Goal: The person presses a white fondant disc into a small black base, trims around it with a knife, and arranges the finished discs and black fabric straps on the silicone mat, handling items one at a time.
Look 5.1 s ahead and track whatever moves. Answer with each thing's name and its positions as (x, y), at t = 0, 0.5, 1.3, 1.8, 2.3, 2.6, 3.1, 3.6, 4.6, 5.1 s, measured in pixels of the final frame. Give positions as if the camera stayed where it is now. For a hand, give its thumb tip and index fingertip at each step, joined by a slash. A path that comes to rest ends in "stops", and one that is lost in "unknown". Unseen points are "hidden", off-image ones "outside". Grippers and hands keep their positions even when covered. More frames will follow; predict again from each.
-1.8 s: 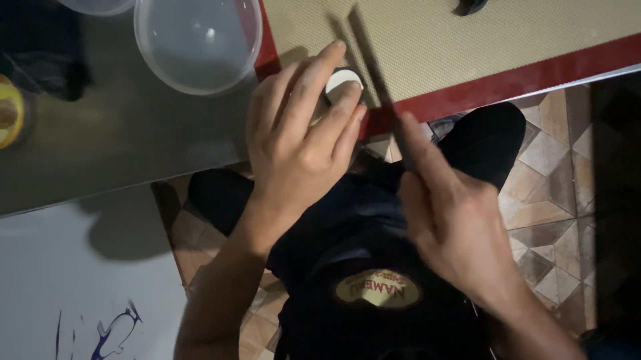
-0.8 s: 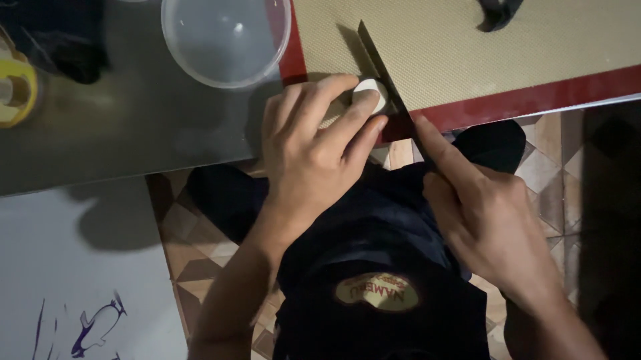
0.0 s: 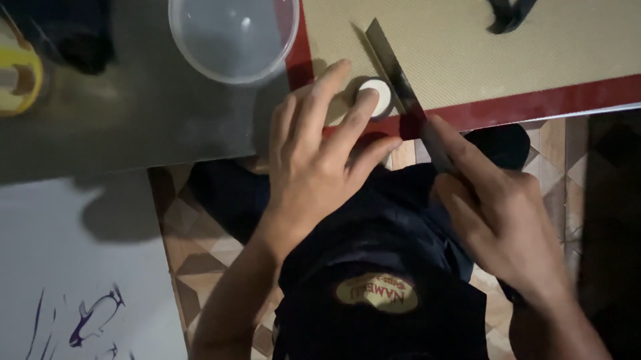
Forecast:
white fondant disc with black rim: (374, 98) (369, 101) (368, 102) (363, 102) (360, 105) (360, 105) (362, 102) (366, 108) stops
long steel ruler: (437, 153) (429, 154) (431, 155) (435, 154) (439, 151) (438, 151) (434, 153) (443, 153) (431, 53) (431, 53)
left hand: (398, 143)/(371, 94) (402, 152)/(378, 95) (401, 157)/(361, 79) (367, 109)/(358, 77) (368, 75)/(368, 76) (369, 81)/(367, 77) (368, 85)/(369, 75) (388, 105)/(380, 92) (379, 130)/(349, 74) (381, 139)/(347, 75)
right hand: (447, 192)/(442, 119) (443, 190)/(436, 119) (442, 190)/(435, 117) (451, 194)/(442, 119) (453, 191)/(445, 116) (452, 187)/(443, 117) (447, 196)/(439, 116) (453, 188)/(448, 114) (404, 114)/(394, 89) (407, 112)/(397, 91)

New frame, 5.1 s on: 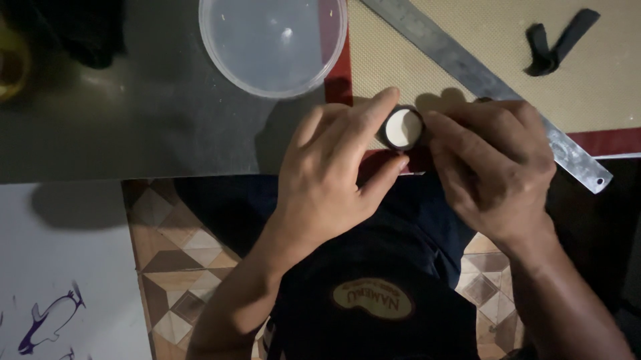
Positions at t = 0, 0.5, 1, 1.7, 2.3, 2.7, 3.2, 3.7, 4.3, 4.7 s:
white fondant disc with black rim: (403, 128) (388, 121) (364, 87) outside outside outside stops
long steel ruler: (478, 78) (477, 88) (539, 113) outside (638, 101) (631, 107) outside outside stops
black fondant square: hidden hidden outside outside outside outside outside outside outside (428, 44)
left hand: (408, 160)/(388, 93) (402, 139)/(386, 67) (379, 111)/(348, 14) outside outside outside (545, 37)/outside (557, 56)/outside (355, 164)/(352, 113) (407, 117)/(390, 42)
right hand: (437, 134)/(433, 113) (474, 125)/(469, 84) (590, 167)/(582, 115) (624, 194)/outside (601, 196)/(621, 166) (591, 202)/(613, 172) outside outside outside (467, 34)/outside

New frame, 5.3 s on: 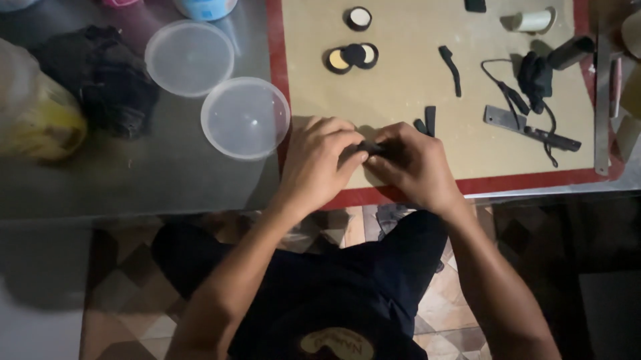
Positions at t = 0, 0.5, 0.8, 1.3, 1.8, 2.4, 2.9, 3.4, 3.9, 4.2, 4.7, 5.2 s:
black fondant square: (369, 148) (359, 148) (364, 150) (355, 147) (362, 146) (359, 147) (366, 146) (368, 147) (367, 149) (367, 148) (367, 144) (366, 151)
left hand: (363, 157)/(359, 141) (357, 159)/(354, 150) (358, 148)/(352, 139) (344, 157)/(340, 118) (345, 131)/(343, 92) (327, 127)/(337, 90) (326, 127)/(338, 94) (338, 119)/(357, 90) (336, 131)/(350, 96) (330, 125)/(343, 91) (339, 123)/(357, 95) (343, 121)/(360, 92)
right hand: (375, 163)/(379, 138) (361, 188)/(362, 136) (388, 164)/(395, 117) (383, 180)/(396, 128) (430, 132)/(411, 97) (448, 131)/(416, 101) (462, 125)/(438, 91) (447, 127)/(421, 101) (450, 134)/(418, 107) (463, 146)/(431, 116) (446, 134)/(421, 103) (440, 130)/(412, 104)

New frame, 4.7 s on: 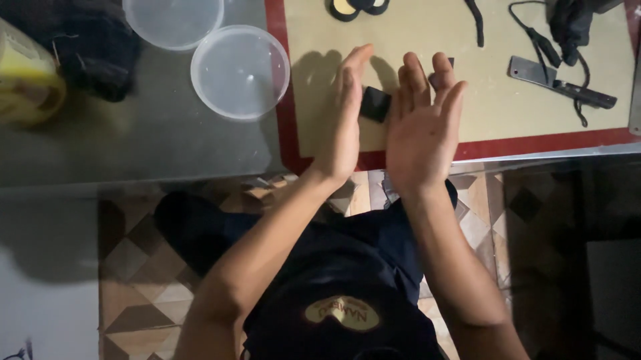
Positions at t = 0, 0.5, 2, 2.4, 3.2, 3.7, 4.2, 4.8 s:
black fondant square: (375, 104) (374, 113) (372, 107) (370, 107) (368, 101) (362, 87) (355, 97) (355, 97)
V-shaped black strap: (441, 78) (441, 78) (441, 78) (441, 78) (441, 78) (441, 78) (451, 64) hidden
lump of black fondant scraps: (569, 24) (569, 24) (569, 24) (569, 24) (569, 24) (569, 24) (569, 24) (563, 63)
small black-handled knife: (561, 86) (561, 86) (561, 86) (561, 86) (561, 86) (561, 86) (559, 91) outside
left hand: (344, 78)/(364, 47) (349, 76)/(367, 44) (353, 73)/(362, 39) (342, 68)/(359, 35) (364, 120)/(368, 65) (374, 103)/(365, 65) (466, 83)/(454, 16) (549, 93)/(556, 57)
right hand: (465, 89)/(436, 55) (458, 85)/(426, 56) (448, 86)/(424, 55) (456, 88)/(428, 57) (388, 144)/(392, 112) (436, 102)/(438, 72) (550, 112)/(554, 84) (624, 63)/(629, 45)

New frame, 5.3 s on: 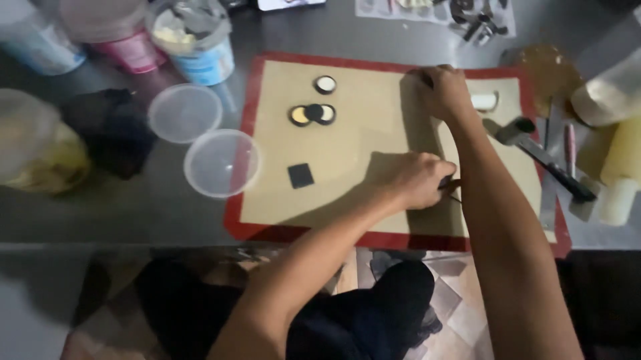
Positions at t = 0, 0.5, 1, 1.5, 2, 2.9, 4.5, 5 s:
white fondant disc with black rim: (325, 85) (325, 85) (325, 85) (325, 85) (325, 85) hidden (325, 101) (316, 121)
black fondant square: (426, 78) (367, 127) (379, 103) stops
stack of black, yellow and white discs: (312, 114) (312, 114) (312, 114) (312, 114) (309, 116) (275, 73) (277, 78) (277, 78)
lump of black fondant scraps: (447, 182) (459, 183) (471, 184) (484, 185) (471, 191) stops
small black-handled knife: (551, 167) (551, 167) (551, 167) (551, 167) (551, 167) (551, 167) (551, 167) (559, 191)
left hand: (441, 187)/(444, 181) (302, 195)/(298, 167) (377, 217)/(363, 188) (477, 208)/(486, 174) (295, 139)/(291, 86) (270, 85)/(253, 37) (316, 117)/(336, 88) (313, 136)/(322, 104)
right hand: (421, 84)/(422, 63) (371, 140)/(359, 124) (337, 136)/(336, 87) (431, 100)/(432, 66) (321, 136)/(321, 90) (289, 80)/(283, 39) unknown

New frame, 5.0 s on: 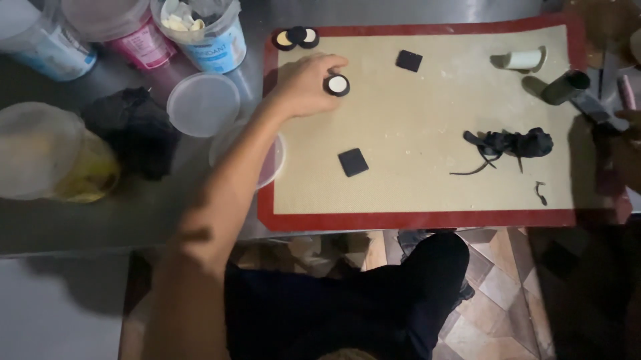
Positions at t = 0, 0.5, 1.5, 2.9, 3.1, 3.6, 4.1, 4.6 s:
white fondant disc with black rim: (337, 85) (321, 131) (313, 192) (316, 193) (316, 193) (318, 191) stops
small black-handled knife: (617, 122) (500, 172) (353, 234) (348, 245) (350, 242) (342, 248) (338, 248) (345, 248)
left hand: (335, 98)/(343, 64) (324, 145)/(328, 113) (317, 224)/(318, 194) (321, 222)/(321, 196) (322, 221)/(321, 195) (323, 218)/(321, 193) stops
right hand: (598, 134)/(607, 126) (607, 189)/(618, 195) (352, 248)/(357, 211) (341, 256)/(347, 221) (341, 258)/(351, 228) (331, 259)/(348, 231) (324, 254)/(345, 224) (329, 252)/(348, 226)

